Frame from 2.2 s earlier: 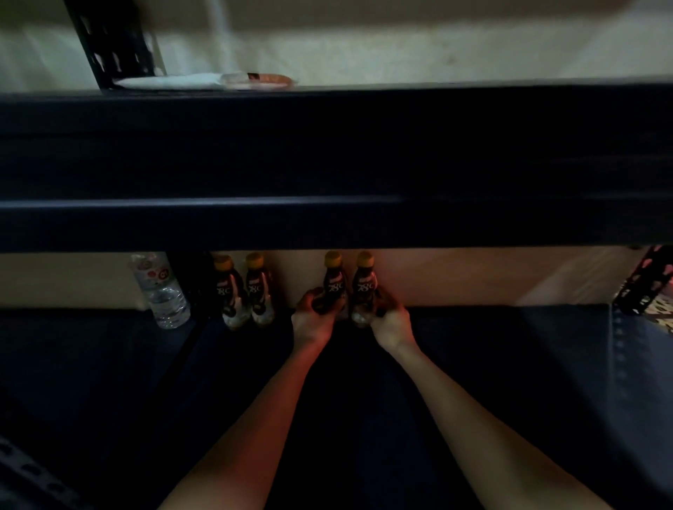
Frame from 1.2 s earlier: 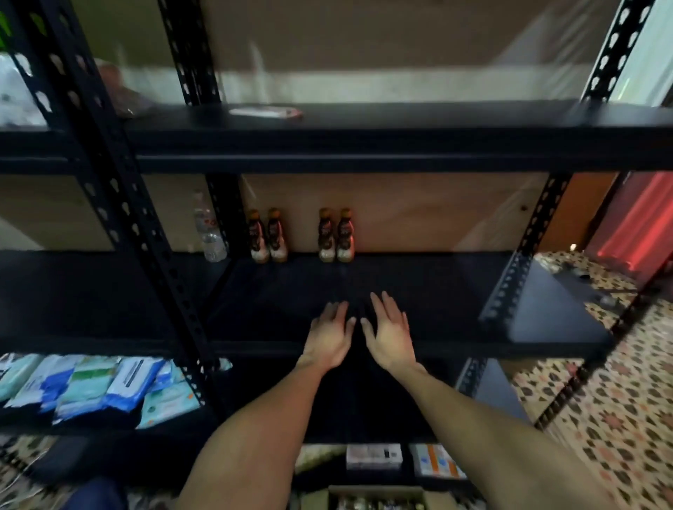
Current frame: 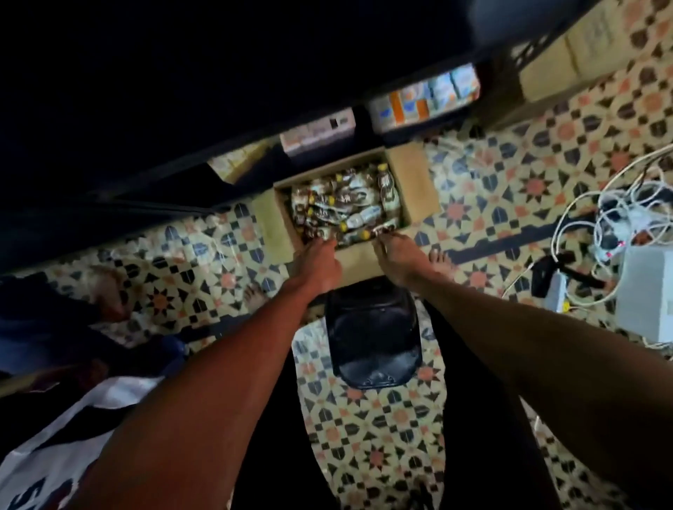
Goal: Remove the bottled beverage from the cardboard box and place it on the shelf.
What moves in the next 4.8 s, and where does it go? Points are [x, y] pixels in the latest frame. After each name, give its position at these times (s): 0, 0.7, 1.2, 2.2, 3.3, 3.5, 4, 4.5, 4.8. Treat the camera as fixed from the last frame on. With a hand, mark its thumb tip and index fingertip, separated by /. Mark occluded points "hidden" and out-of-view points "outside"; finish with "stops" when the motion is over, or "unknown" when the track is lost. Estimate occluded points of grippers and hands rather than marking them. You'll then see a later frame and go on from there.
brown drink bottle with yellow cap: [353, 197] [353, 197] [353, 197] [357, 198] [323, 268] [307, 268] [60, 159] hidden hidden
brown drink bottle with yellow cap: [362, 218] [362, 218] [360, 212] [380, 200] [362, 252] [350, 250] [152, 49] hidden hidden
left hand: [334, 257]/[333, 235] [350, 227]/[342, 219] [352, 214]/[347, 209] [351, 187]/[354, 193] [329, 212]/[321, 217] [307, 198]/[294, 206] unknown
right hand: [374, 240]/[376, 248] [382, 222]/[377, 220] [368, 223]/[368, 203] [373, 213]/[385, 201] [352, 253]/[360, 241] [324, 255]/[342, 235] [30, 81]/outside unknown

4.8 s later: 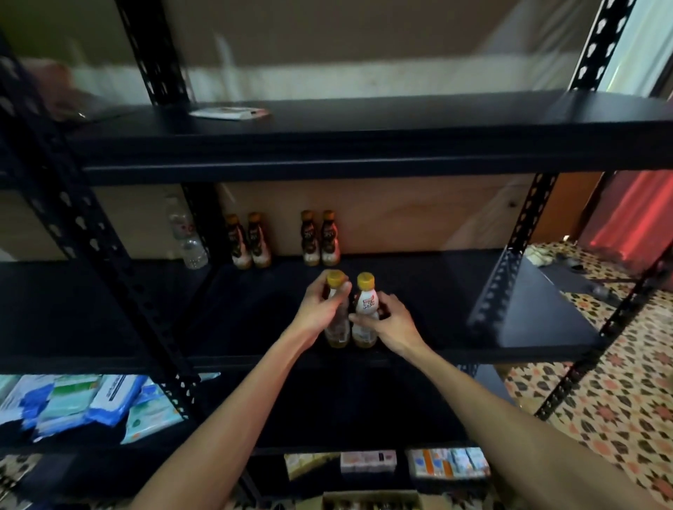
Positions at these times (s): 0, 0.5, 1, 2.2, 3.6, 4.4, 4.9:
brown drink bottle with yellow cap: [336, 309] [340, 306] [342, 307] [342, 307] [356, 298] [392, 254] [394, 236]
brown drink bottle with yellow cap: [365, 310] [368, 305] [370, 306] [370, 304] [382, 298] [413, 257] [413, 237]
left hand: [347, 284]/[349, 285] [359, 287]/[353, 267] [358, 290]/[355, 266] [352, 290]/[342, 266] [364, 317]/[352, 301] [397, 270]/[388, 258] [398, 251]/[384, 239]
right hand: [354, 319]/[365, 306] [353, 309]/[372, 280] [364, 290]/[362, 277] [369, 283]/[359, 263] [374, 312]/[381, 297] [409, 269]/[413, 255] [415, 252]/[414, 243]

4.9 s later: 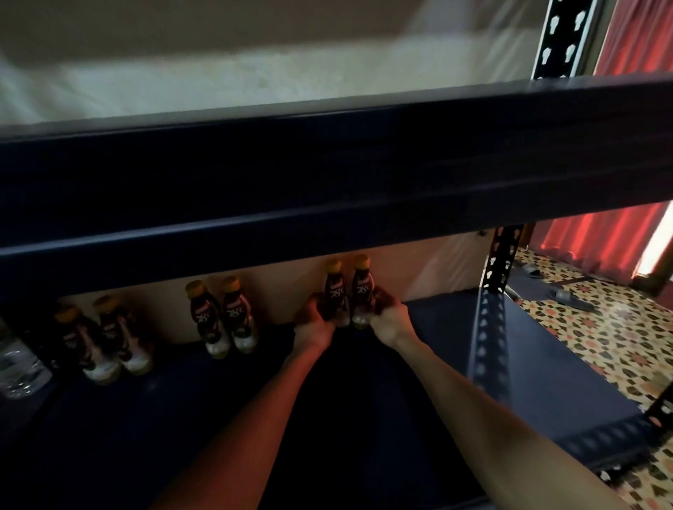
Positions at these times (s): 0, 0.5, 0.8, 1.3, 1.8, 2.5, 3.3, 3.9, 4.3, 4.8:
left hand: [343, 316]/[324, 299] [339, 328]/[299, 309] [321, 370]/[303, 346] [322, 499]/[313, 435] outside outside outside outside outside outside
right hand: [367, 315]/[364, 301] [366, 318]/[396, 295] [361, 355]/[389, 310] [333, 471]/[347, 409] outside outside outside outside outside outside

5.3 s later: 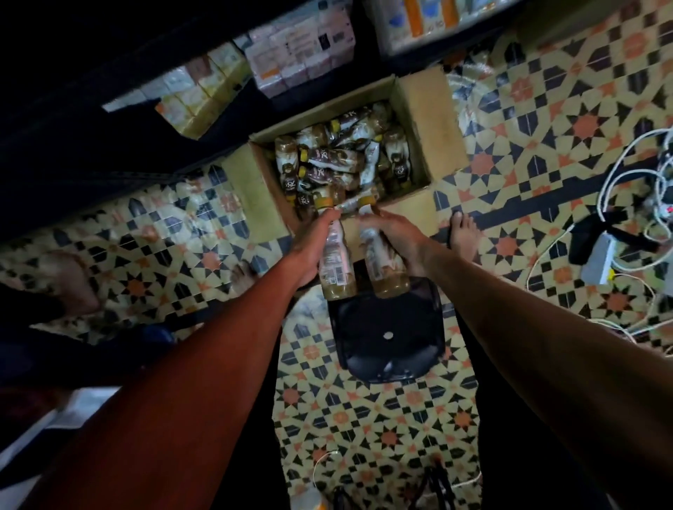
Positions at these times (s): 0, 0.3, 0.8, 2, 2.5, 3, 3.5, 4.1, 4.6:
brown drink bottle with yellow cap: [334, 247] [308, 286] [169, 397] hidden hidden hidden hidden hidden hidden
brown drink bottle with yellow cap: [382, 249] [368, 292] [339, 367] hidden hidden hidden hidden hidden hidden
left hand: [340, 214]/[347, 227] [321, 226]/[317, 229] [93, 284]/[172, 261] unknown
right hand: [354, 220]/[351, 223] [339, 255]/[332, 255] [220, 349]/[252, 297] unknown

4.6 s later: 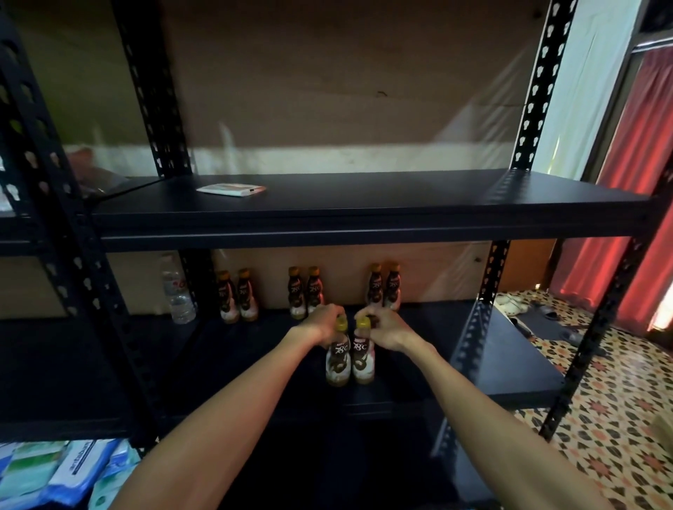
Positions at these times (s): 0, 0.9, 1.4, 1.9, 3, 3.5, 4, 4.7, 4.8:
brown drink bottle with yellow cap: [338, 352] [339, 353] [339, 353] [339, 352] [452, 306] [450, 288] stops
brown drink bottle with yellow cap: [363, 350] [362, 350] [363, 351] [364, 350] [474, 308] [470, 288] stops
left hand: [344, 339]/[343, 322] [344, 339]/[342, 325] [345, 338]/[345, 319] [351, 362]/[336, 332] [455, 321]/[448, 309] [453, 301]/[441, 293] [450, 297]/[423, 282] [383, 356]/[375, 341] [368, 371]/[359, 355]
right hand: [358, 335]/[354, 322] [362, 327]/[355, 318] [361, 331]/[352, 322] [355, 354]/[362, 320] [465, 315]/[473, 308] [465, 293]/[470, 287] [464, 293]/[489, 281] [394, 347]/[408, 325] [380, 366]/[391, 341]

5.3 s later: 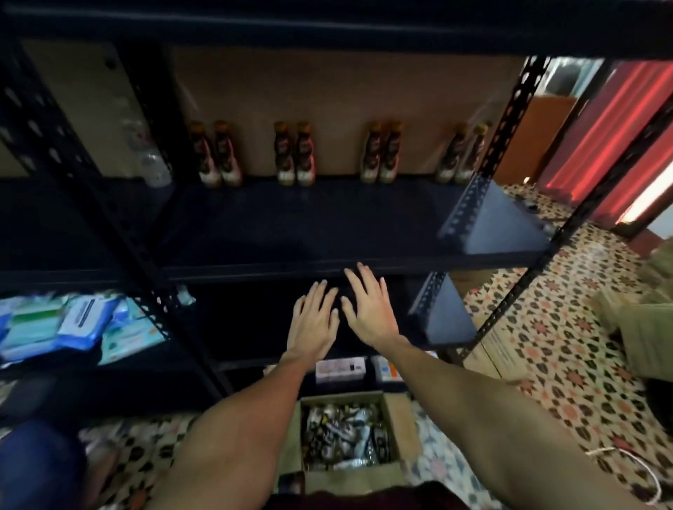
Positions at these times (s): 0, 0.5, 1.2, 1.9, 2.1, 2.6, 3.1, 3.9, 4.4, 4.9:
brown drink bottle with yellow cap: hidden hidden [322, 414] [314, 418] [313, 418] [315, 432] [325, 453] [336, 430] [335, 384] [343, 309]
brown drink bottle with yellow cap: hidden hidden [336, 437] [327, 449] [324, 449] [338, 444] [342, 438] [352, 422] [356, 375] [368, 305]
left hand: [334, 308]/[333, 290] [340, 384]/[338, 372] [334, 447]/[332, 446] [309, 439]/[317, 433] [303, 433]/[312, 434] [312, 432]/[315, 420] [336, 451]/[326, 448] [348, 438]/[339, 432] [345, 399]/[340, 384] [353, 324]/[350, 295]
right hand: [345, 297]/[348, 270] [366, 388]/[370, 377] [362, 456]/[361, 455] [328, 462]/[327, 446] [329, 459]/[328, 443] [347, 455]/[345, 453] [342, 445]/[339, 450] [347, 416]/[350, 420] [345, 371]/[351, 375] [357, 307]/[356, 302]

